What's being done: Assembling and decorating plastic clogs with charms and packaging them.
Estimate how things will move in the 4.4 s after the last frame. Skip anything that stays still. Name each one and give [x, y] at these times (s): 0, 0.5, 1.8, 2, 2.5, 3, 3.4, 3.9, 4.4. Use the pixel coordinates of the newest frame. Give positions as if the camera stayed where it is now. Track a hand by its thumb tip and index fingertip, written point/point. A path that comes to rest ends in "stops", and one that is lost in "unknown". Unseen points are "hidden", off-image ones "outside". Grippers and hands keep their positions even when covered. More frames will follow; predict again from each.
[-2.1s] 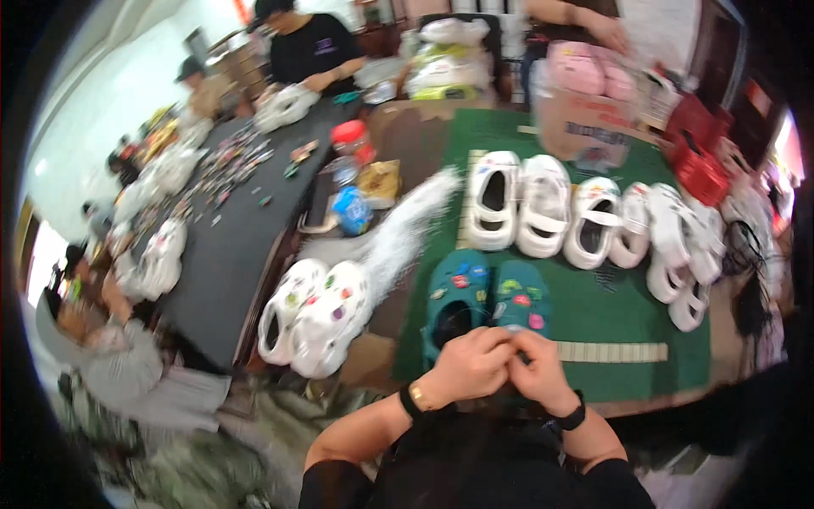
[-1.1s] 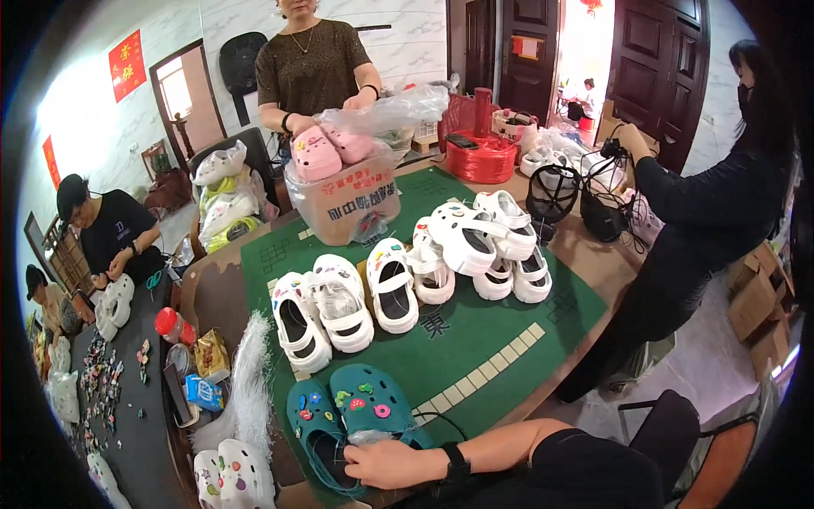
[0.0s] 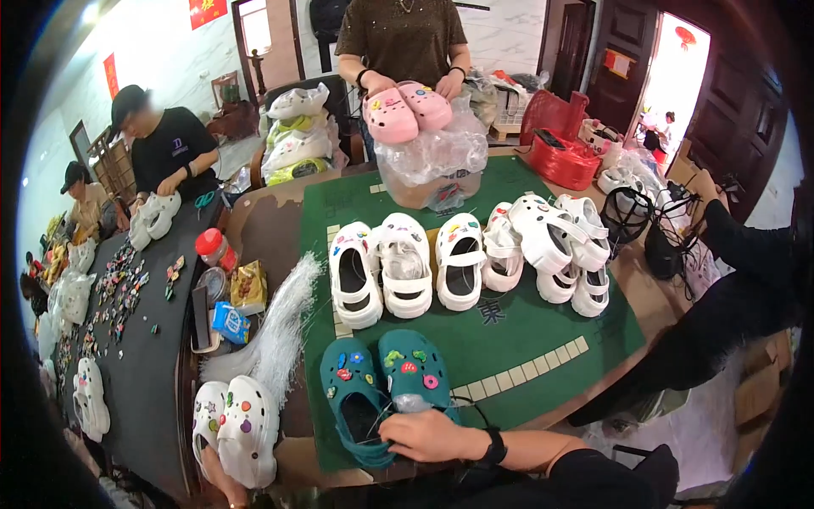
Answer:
pair of teal clogs with charms: [385, 394] [429, 362] [444, 223] stops
pair of white clogs with fruit and star charms: [237, 426] [240, 425] [352, 412] [389, 383] stops
left hand: [221, 450]/[220, 451] [226, 449]/[223, 449] [343, 432]/[336, 433] [387, 416]/[371, 398] [373, 453]/[366, 443] [372, 433]/[362, 428] [356, 421]/[346, 414] [308, 357]/[303, 353] [280, 338]/[275, 343]
right hand: [392, 450]/[389, 438] [472, 344]/[467, 321] [427, 410]/[417, 361] [454, 374]/[444, 344] [455, 437]/[449, 423] [433, 426]/[433, 414] [435, 401]/[431, 390] [474, 382]/[471, 376] unknown

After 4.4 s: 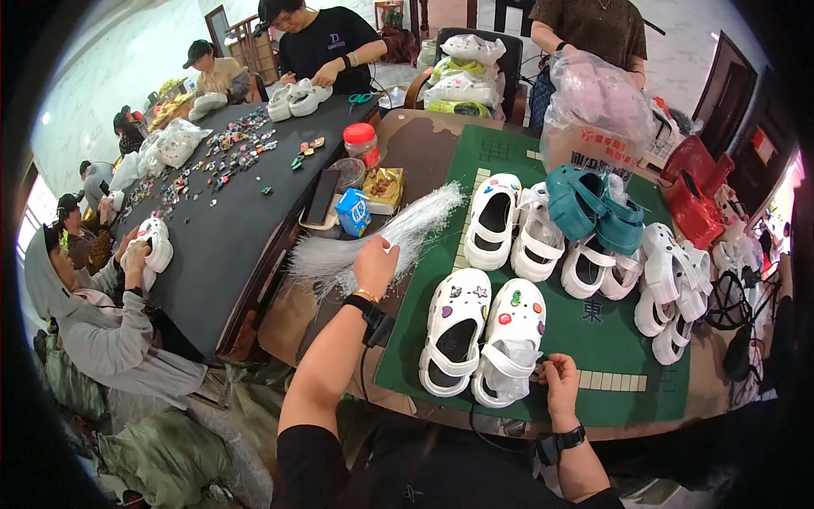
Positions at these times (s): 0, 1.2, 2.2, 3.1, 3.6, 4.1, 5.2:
thin clear plastic tie: [387, 247] [439, 321] hidden [492, 424] [492, 422] [479, 394] hidden
left hand: [393, 247]/[385, 249] [432, 326]/[433, 324] [483, 431]/[484, 423] [478, 432]/[480, 424] [480, 428]/[479, 420] [468, 407]/[473, 395] [440, 348]/[444, 342]

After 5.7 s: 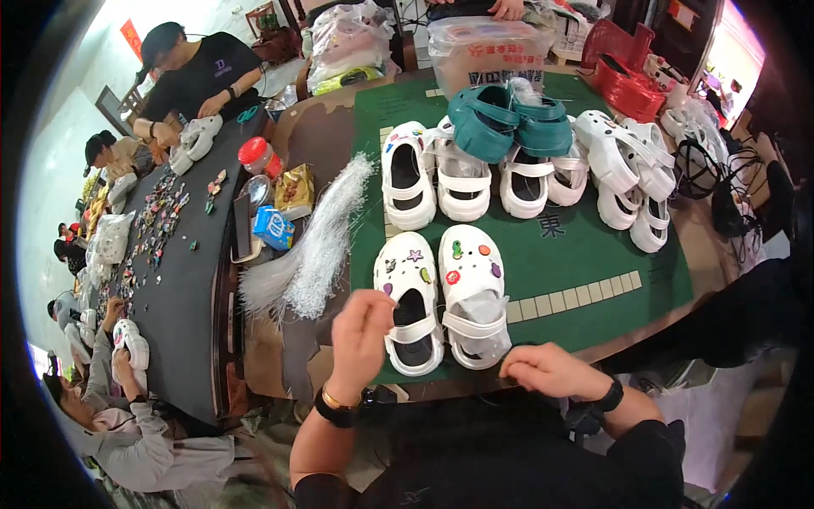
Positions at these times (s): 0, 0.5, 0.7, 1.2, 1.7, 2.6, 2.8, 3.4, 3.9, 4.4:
thin clear plastic tie: [397, 304] [490, 322] [496, 314] [497, 334] [496, 333] [512, 317] [514, 323] [505, 330] [489, 310] [486, 295]
left hand: [382, 305]/[392, 309] [485, 345]/[473, 330] [486, 322]/[462, 313] [482, 319]/[469, 317] [477, 312]/[474, 319] [476, 311]/[472, 316] [475, 311]/[471, 317] [476, 309]/[472, 316] [473, 295]/[471, 291] [474, 295]/[466, 298]
right hand: [511, 369]/[505, 375] [558, 340]/[543, 323] [593, 363]/[543, 327] [508, 347]/[504, 364] [513, 354]/[504, 368] [545, 338]/[536, 348] [561, 333]/[548, 338] [525, 349]/[519, 363] [503, 325]/[496, 338] [500, 307]/[501, 291]

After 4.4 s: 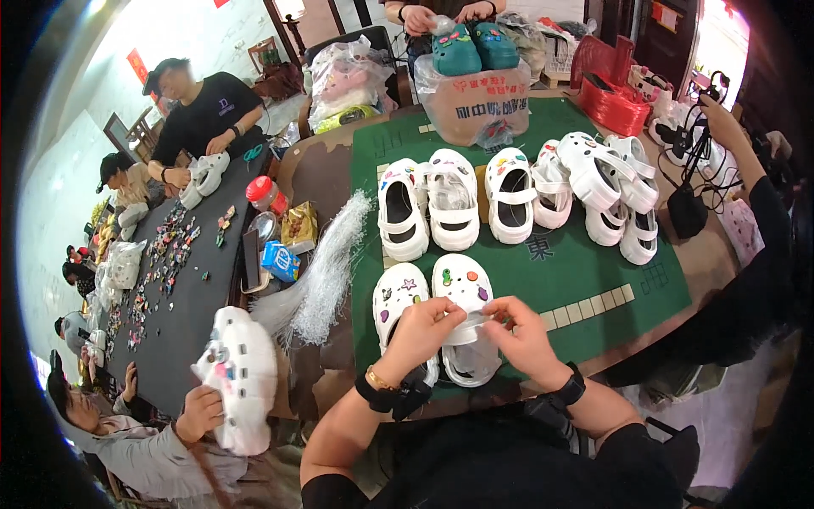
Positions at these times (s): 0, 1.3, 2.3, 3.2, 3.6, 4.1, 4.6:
pair of white clogs with fruit and star charms: [435, 318] [435, 318] [435, 318] [435, 318] [435, 318] [432, 322] [468, 320]
pair of white clogs with sea-themed charms: [238, 379] [238, 379] [238, 379] [238, 379] [238, 379] [283, 364] [286, 364]
thin clear plastic tie: [474, 314] [441, 323] [446, 321] [446, 326] hidden hidden hidden
left hand: [462, 315]/[456, 318] [430, 320]/[439, 336] [439, 324]/[441, 323] [445, 332]/[446, 326] [365, 349]/[350, 323] [273, 396]/[247, 375] [273, 395]/[261, 392]
right hand: [487, 325]/[488, 311] [450, 324]/[448, 320] [455, 323]/[453, 318] [454, 328]/[453, 322] [484, 329]/[479, 309] [428, 354]/[424, 345] [499, 299]/[481, 284]

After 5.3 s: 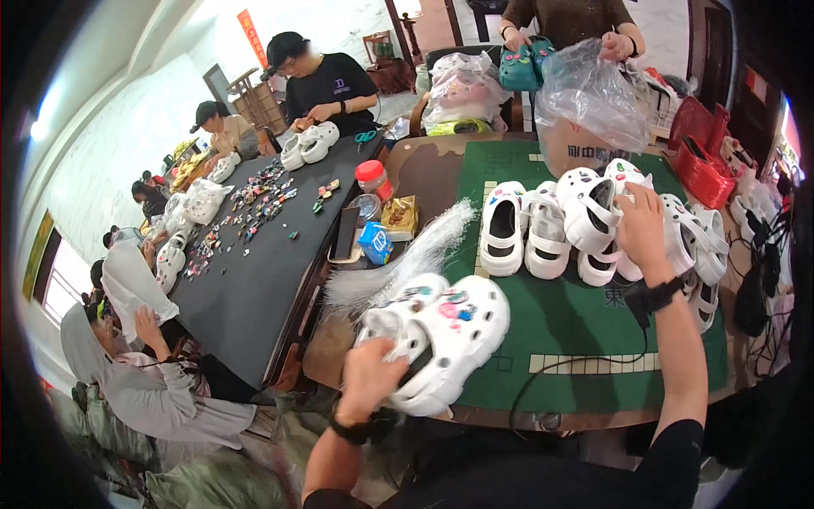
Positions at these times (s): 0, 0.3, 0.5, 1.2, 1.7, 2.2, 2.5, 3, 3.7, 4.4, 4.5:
pair of white clogs with sea-themed charms: [430, 338] [480, 341] stops
left hand: [403, 361]/[392, 350] [476, 362]/[447, 360] [423, 257]/[409, 263] [408, 225]/[406, 210] [409, 204]/[402, 192] [559, 328]/[585, 317] [586, 489]/[616, 495] [423, 292]/[419, 275] [415, 249]/[407, 244] [410, 220]/[409, 222] [399, 215]/[397, 217]
right hand: [626, 219]/[620, 203] [592, 309]/[585, 299] [588, 346]/[587, 337] [580, 352]/[580, 346] [578, 351]/[578, 347] [577, 347]/[577, 342] [577, 347]/[577, 342] [586, 339]/[585, 336] [572, 356]/[570, 352] stops

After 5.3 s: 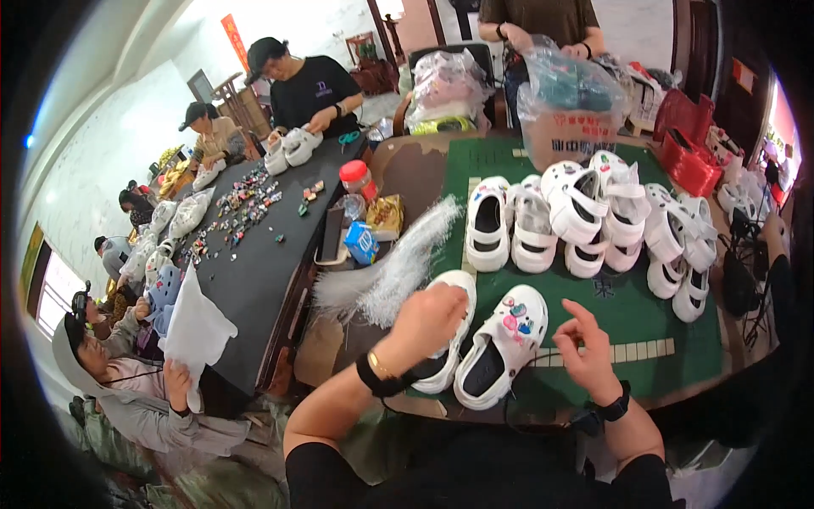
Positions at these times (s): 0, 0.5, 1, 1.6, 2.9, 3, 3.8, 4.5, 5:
thin clear plastic tie: hidden [537, 346] [548, 294] [537, 327] [496, 415] [495, 414] [445, 314] [469, 311] [472, 322]
left hand: [460, 303]/[458, 298] [431, 365]/[420, 339] [458, 390]/[454, 375] [446, 352]/[441, 342] [470, 393]/[459, 413] [468, 389]/[458, 410] [443, 311]/[441, 311] [454, 308]/[447, 318] [463, 321]/[466, 326]
right hand: [561, 339]/[563, 309] [550, 351]/[549, 354] [534, 345]/[547, 336] [521, 355]/[539, 345] [530, 422]/[538, 417] [528, 419]/[536, 414] [524, 382]/[526, 371] [530, 326]/[542, 320] [540, 316]/[542, 314]

